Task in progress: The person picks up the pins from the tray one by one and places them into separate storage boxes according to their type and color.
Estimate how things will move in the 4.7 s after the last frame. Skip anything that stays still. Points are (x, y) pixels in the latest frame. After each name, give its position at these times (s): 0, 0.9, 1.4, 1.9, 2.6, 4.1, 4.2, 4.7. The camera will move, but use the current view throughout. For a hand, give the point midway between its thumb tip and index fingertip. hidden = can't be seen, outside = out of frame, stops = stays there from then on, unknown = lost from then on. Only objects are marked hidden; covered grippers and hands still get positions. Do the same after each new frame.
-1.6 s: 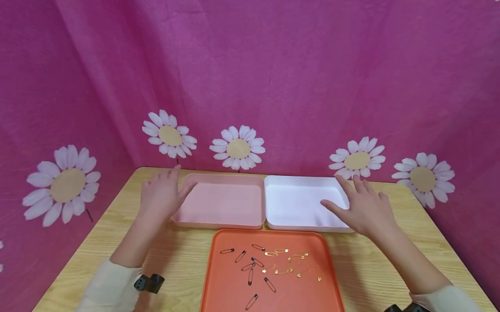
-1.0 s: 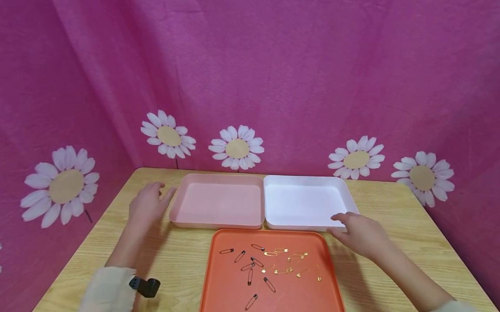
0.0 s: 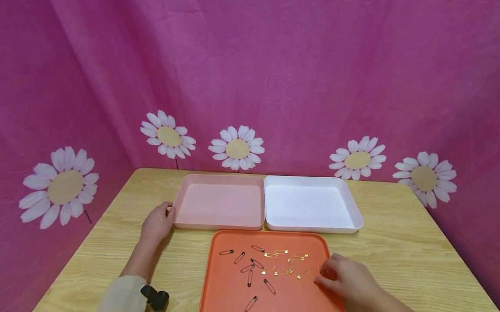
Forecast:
gold safety pin: (317, 276) (318, 273) (309, 250) (294, 233) (271, 219) (227, 213) (227, 214) (230, 219)
right hand: (318, 274) (320, 266) (311, 248) (298, 233) (277, 221) (234, 212) (235, 213) (237, 217)

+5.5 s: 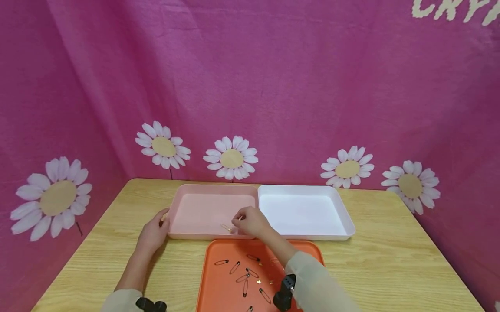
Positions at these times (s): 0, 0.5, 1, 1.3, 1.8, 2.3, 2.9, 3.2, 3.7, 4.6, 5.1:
gold safety pin: (297, 283) (297, 283) (297, 283) (297, 283) (297, 283) (297, 283) (297, 283) (297, 284) (291, 267) (278, 249) (266, 235)
right hand: (237, 219) (248, 220) (266, 230) (279, 240) (296, 261) (301, 275) (302, 277) (302, 278) (300, 265) (285, 244) (274, 236)

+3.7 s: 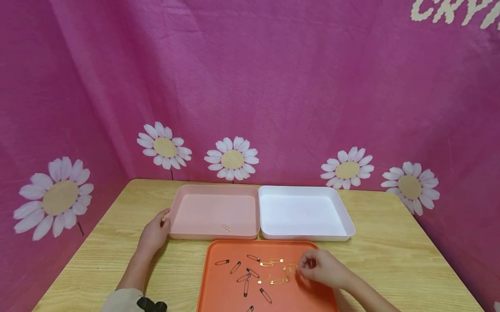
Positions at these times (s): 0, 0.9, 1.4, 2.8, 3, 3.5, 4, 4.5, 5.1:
gold safety pin: (292, 267) (279, 249) (267, 235) (237, 218) (235, 218) (228, 220) (227, 223) (229, 224) (232, 224)
right hand: (300, 265) (285, 245) (275, 236) (247, 218) (244, 218) (237, 220) (236, 222) (237, 218) (247, 217)

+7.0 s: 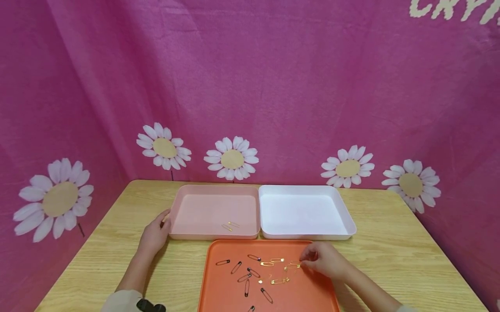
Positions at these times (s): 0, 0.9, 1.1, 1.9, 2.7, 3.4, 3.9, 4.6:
gold safety pin: (297, 263) (296, 263) (294, 258) (276, 239) (257, 228) (243, 224) (233, 225) (229, 229)
right hand: (301, 257) (299, 257) (297, 251) (280, 233) (261, 222) (248, 218) (240, 218) (235, 223)

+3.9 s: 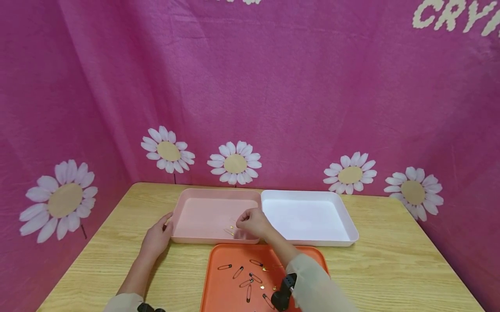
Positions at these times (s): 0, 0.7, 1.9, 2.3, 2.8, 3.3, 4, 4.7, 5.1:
right hand: (242, 222) (238, 227) (241, 222) (250, 224) (265, 234) (284, 245) (301, 264) (300, 269) (298, 260)

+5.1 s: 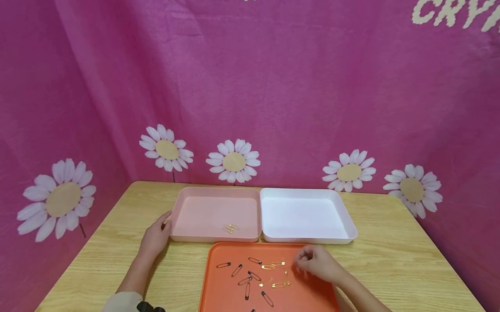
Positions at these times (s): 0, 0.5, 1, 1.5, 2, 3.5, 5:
gold safety pin: (290, 264) (282, 249) (277, 243) (270, 237) (261, 230) (231, 220) (231, 227)
right hand: (297, 257) (287, 243) (283, 238) (275, 233) (268, 227) (240, 219) (236, 215)

